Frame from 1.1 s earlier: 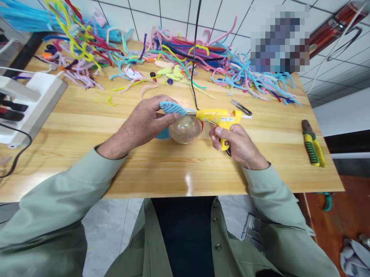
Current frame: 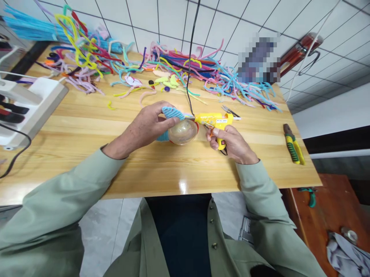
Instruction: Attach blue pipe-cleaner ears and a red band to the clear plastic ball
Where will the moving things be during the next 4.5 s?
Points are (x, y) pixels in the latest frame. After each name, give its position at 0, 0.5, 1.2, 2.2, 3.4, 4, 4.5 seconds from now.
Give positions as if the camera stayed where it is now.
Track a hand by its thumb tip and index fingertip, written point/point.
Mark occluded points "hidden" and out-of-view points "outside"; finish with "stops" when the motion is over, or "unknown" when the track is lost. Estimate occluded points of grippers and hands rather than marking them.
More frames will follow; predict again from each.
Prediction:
yellow hot glue gun: (217, 122) (266, 125) (268, 132) stops
left hand: (181, 119)/(176, 121) (180, 121)/(177, 118) (186, 124)/(181, 124) (186, 152)/(176, 116) (192, 142)/(186, 113) (191, 142)/(188, 113) (188, 143)/(189, 115)
right hand: (212, 129)/(212, 137) (273, 113)/(272, 120) (188, 119)/(189, 119) (196, 122)/(198, 125) (203, 119)/(206, 122) (203, 123)/(205, 117) (200, 126)/(204, 126)

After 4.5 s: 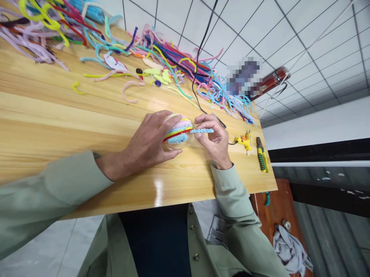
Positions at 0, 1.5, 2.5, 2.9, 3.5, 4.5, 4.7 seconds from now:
left hand: (176, 148)/(182, 119) (181, 139)/(172, 121) (172, 126)/(160, 122) stops
right hand: (194, 132)/(196, 131) (164, 134)/(190, 111) (167, 142)/(185, 120) (168, 140)/(183, 120) (165, 141)/(183, 119) stops

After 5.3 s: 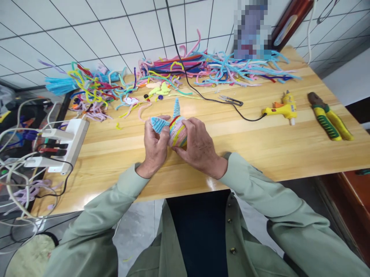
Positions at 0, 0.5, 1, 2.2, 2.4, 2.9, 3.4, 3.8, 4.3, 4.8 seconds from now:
yellow hot glue gun: (284, 110) (284, 110) (281, 107) (210, 109) (204, 110) (198, 113) (195, 115) stops
left hand: (167, 126)/(164, 120) (167, 127)/(163, 119) (173, 131)/(171, 123) (168, 127)/(170, 121) (169, 129)/(172, 121) (171, 132)/(174, 122) stops
right hand: (172, 145)/(178, 122) (233, 134)/(245, 122) (272, 106)/(276, 109) (206, 124)/(211, 127) (204, 124)/(215, 133) (202, 126)/(213, 134) (201, 127)/(211, 135) (202, 127)/(212, 134) (201, 127)/(214, 134) (201, 126)/(218, 135)

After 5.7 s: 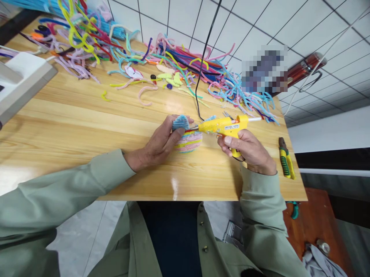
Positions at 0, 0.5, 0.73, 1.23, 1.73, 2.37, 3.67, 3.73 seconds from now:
yellow hot glue gun: (227, 127) (243, 125) (269, 117) (274, 144) (262, 140) stops
small black thread snips: hidden (234, 118) (234, 118) (234, 118) (231, 118) (223, 129) (206, 135) (206, 135)
right hand: (222, 138)/(227, 150) (240, 136)/(232, 145) (281, 117)/(256, 125) (273, 131)/(269, 139) (232, 121)/(231, 117) (219, 131)/(209, 125) (197, 132)/(198, 133) (198, 133)/(200, 132)

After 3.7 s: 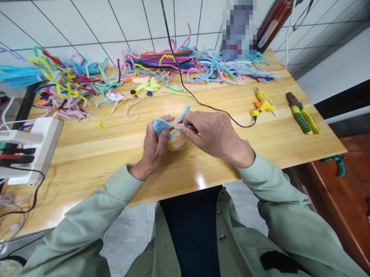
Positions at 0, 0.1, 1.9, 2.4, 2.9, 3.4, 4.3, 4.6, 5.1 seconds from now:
clear plastic ball with blue ears and pipe-cleaner stripes: (176, 137) (176, 137) (170, 132) (174, 131) stops
small black thread snips: (187, 126) (187, 126) (225, 94) stops
right hand: (180, 127)/(185, 126) (181, 126)/(186, 125) (178, 121)/(183, 117) (178, 119)/(186, 122) (178, 121)/(185, 124) (178, 120)/(185, 124) (180, 116)/(184, 116) (177, 116)/(185, 118) (174, 121)/(180, 121)

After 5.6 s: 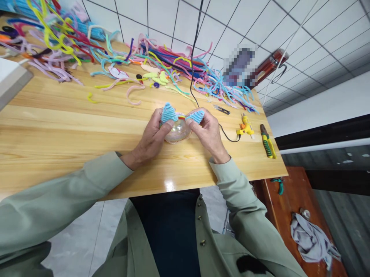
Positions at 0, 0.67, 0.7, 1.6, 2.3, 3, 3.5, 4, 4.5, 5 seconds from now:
clear plastic ball with blue ears and pipe-cleaner stripes: (178, 129) (177, 129) (178, 129) (178, 129) (177, 130) (175, 125) (175, 123) (170, 119) (173, 121) (173, 118)
left hand: (173, 121)/(173, 114) (172, 119)/(171, 112) (172, 119)/(171, 112) (173, 122)/(173, 113) (174, 120)/(172, 113) (183, 134)/(165, 115) (181, 136)/(163, 110) (175, 132)/(157, 109) (181, 135)/(163, 112) (179, 132)/(163, 114)
right hand: (185, 119)/(188, 119) (191, 121)/(192, 123) (191, 121)/(192, 122) (184, 118)/(184, 112) (183, 117)/(185, 110) (190, 118)/(187, 109) (191, 116)/(183, 111) (179, 124)/(177, 111) (183, 123)/(181, 111) (185, 121)/(180, 110)

